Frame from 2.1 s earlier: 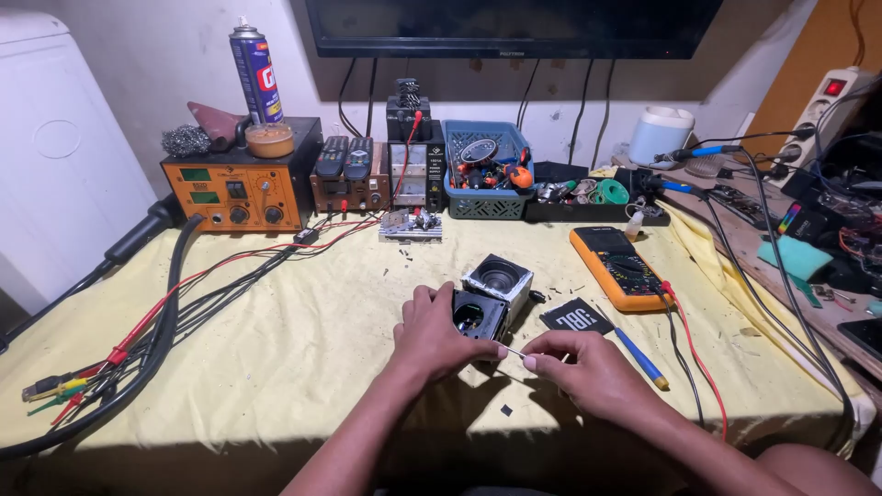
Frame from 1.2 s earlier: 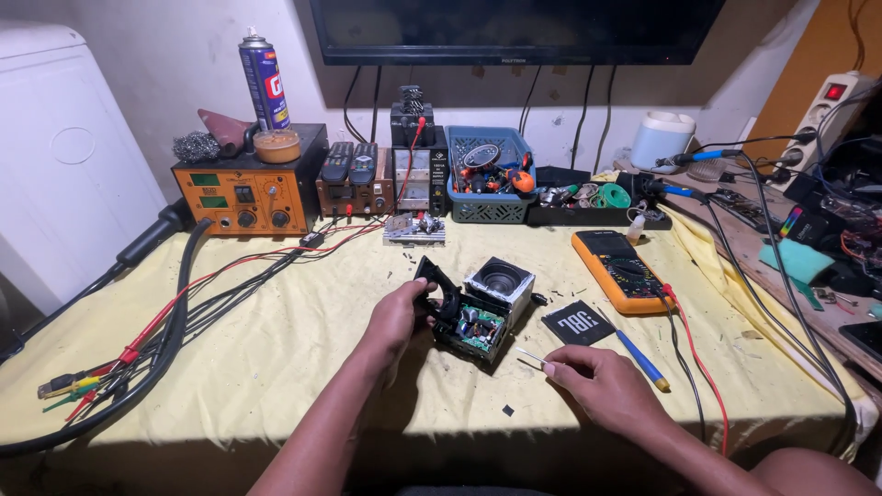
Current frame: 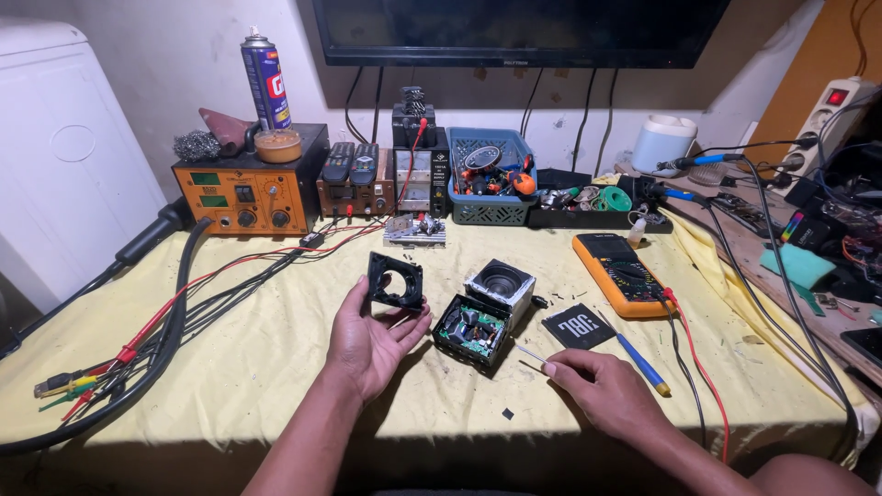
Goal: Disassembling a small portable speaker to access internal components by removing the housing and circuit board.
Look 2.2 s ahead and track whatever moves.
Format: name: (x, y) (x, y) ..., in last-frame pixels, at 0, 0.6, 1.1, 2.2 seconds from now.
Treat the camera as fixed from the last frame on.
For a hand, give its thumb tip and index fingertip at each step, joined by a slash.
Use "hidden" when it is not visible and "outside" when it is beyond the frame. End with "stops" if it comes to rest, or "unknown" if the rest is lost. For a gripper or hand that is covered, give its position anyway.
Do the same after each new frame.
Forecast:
black plastic cover plate with round hole: (395, 282) (401, 298) stops
left hand: (367, 278)/(398, 280) (420, 309)/(372, 280) (416, 316)/(376, 289) (420, 314)/(376, 292)
right hand: (549, 364)/(543, 371) (548, 364)/(542, 370) (541, 367)/(535, 355) (560, 349)/(546, 342)

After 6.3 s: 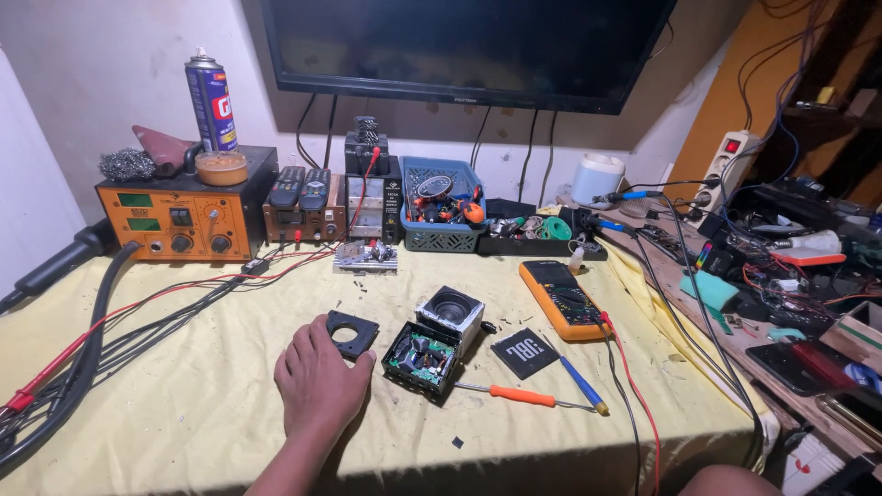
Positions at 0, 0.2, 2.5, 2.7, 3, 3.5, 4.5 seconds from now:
left hand: (368, 353)/(324, 321) (369, 353)/(324, 320) (369, 353)/(326, 322) (368, 353)/(327, 322) (368, 352)/(326, 319) (366, 351)/(319, 316) (371, 339)/(363, 331)

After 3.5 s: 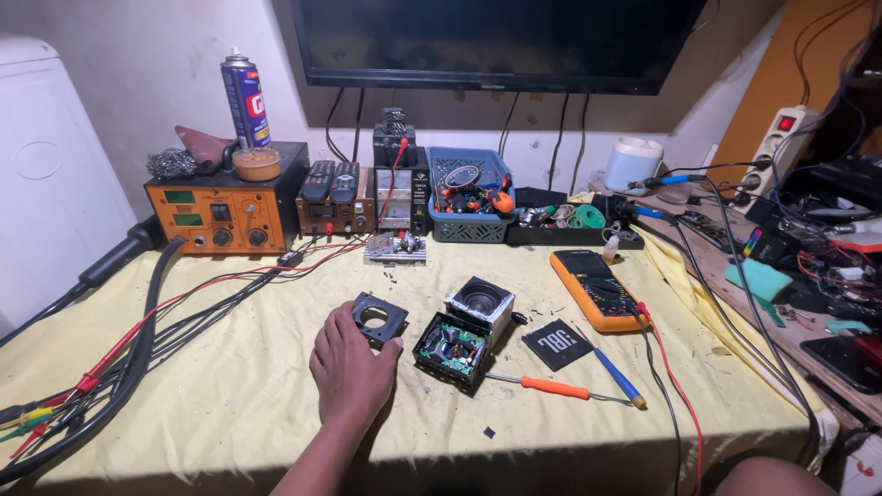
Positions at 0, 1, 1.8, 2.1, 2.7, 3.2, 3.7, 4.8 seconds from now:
left hand: (396, 341)/(351, 306) (401, 330)/(394, 321) (417, 335)/(422, 354) (421, 338)/(425, 346) (421, 342)/(426, 347) stops
right hand: (832, 307)/(825, 307) (537, 388)/(531, 382) (540, 366)/(532, 363) (469, 344)/(464, 338) (453, 345)/(450, 338) (453, 346)/(452, 341) (451, 343)/(449, 340) (524, 293)/(527, 280)

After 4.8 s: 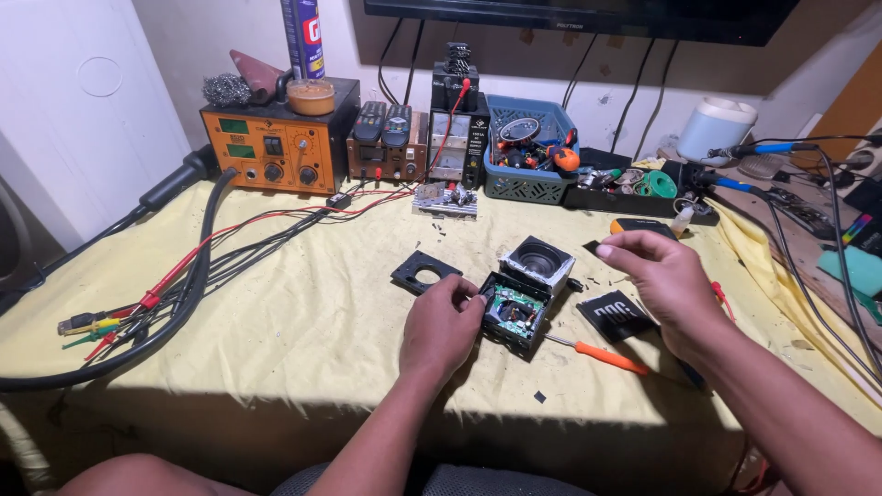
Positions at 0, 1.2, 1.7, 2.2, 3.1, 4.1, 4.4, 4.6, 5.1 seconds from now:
small black and silver square piece: (593, 247) (610, 312) (636, 301) (600, 277) (574, 255) stops
left hand: (480, 301)/(481, 300) (481, 296)/(478, 303) (480, 296)/(479, 303) (482, 300)/(482, 299) (471, 286)/(480, 299) stops
right hand: (598, 254)/(601, 240) (618, 313)/(619, 312) (642, 306)/(645, 301) (608, 284)/(610, 260) (565, 256)/(570, 246) (499, 320)/(488, 316) stops

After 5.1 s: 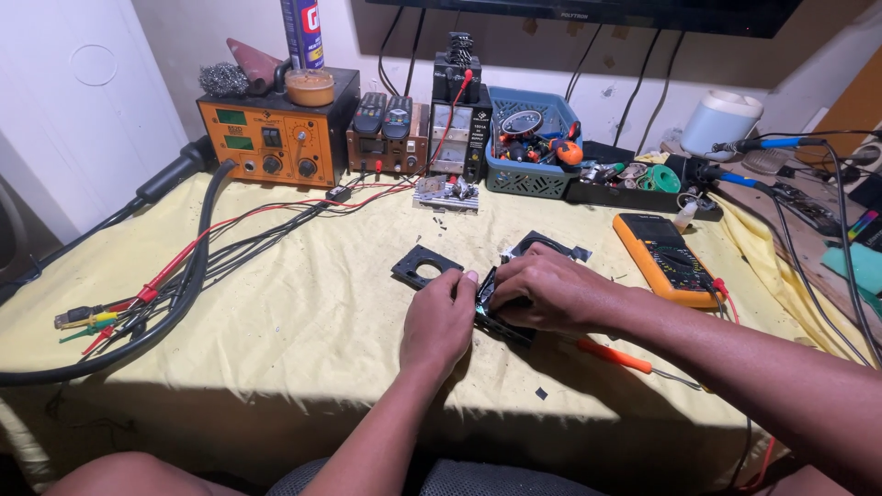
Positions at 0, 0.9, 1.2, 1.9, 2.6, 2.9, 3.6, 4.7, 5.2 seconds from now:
small black strip: hidden hidden hidden (490, 291) (519, 250) (583, 255) (611, 281) (608, 288) (603, 279)
left hand: (471, 275)/(479, 302) (472, 284)/(478, 292) (474, 281)/(478, 290) (475, 281)/(477, 291) (474, 282)/(478, 292) (474, 282)/(477, 290) (470, 272)/(476, 294) (463, 262)/(478, 290) (460, 260)/(476, 286)
right hand: (504, 314)/(488, 314) (498, 303)/(492, 304) (497, 297)/(491, 298) (499, 287)/(493, 287) (532, 244)/(524, 242) (597, 254)/(597, 249) (629, 285)/(629, 273) (629, 298)/(618, 287) (630, 304)/(615, 277)

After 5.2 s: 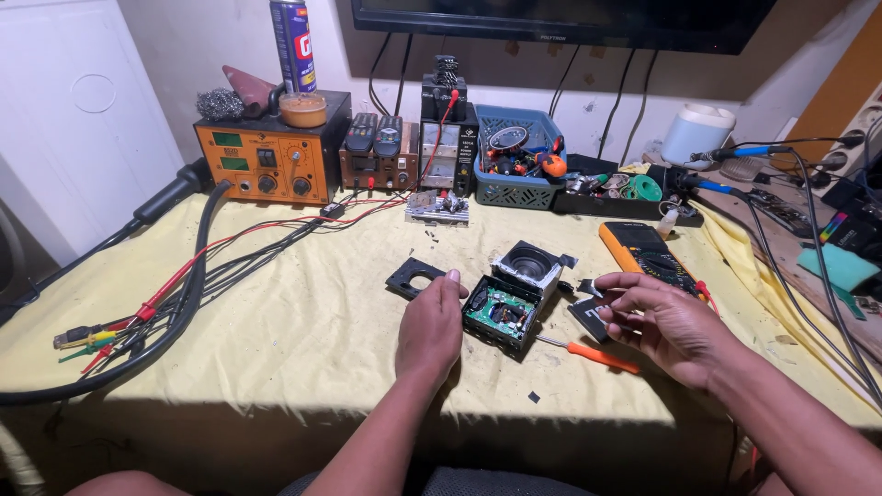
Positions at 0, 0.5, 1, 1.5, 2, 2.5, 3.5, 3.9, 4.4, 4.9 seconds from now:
small black strip: (588, 287) (594, 254) (566, 228) (554, 238) (553, 247) hidden hidden hidden hidden hidden
left hand: (450, 271)/(466, 297) (448, 273)/(466, 299) (448, 273)/(465, 299) (450, 272)/(467, 298) (450, 273)/(466, 299) (449, 272)/(467, 300) (450, 273)/(466, 299) (469, 291)/(468, 292) (514, 316)/(523, 308) (517, 302)/(517, 311)
right hand: (614, 310)/(600, 284) (605, 270)/(599, 248) (570, 233)/(570, 215) (555, 241)/(551, 225) (555, 251)/(556, 240) (554, 254)/(554, 242) (572, 230)/(573, 225) (562, 303)/(551, 290) (570, 333)/(555, 331) (569, 336)/(553, 332)

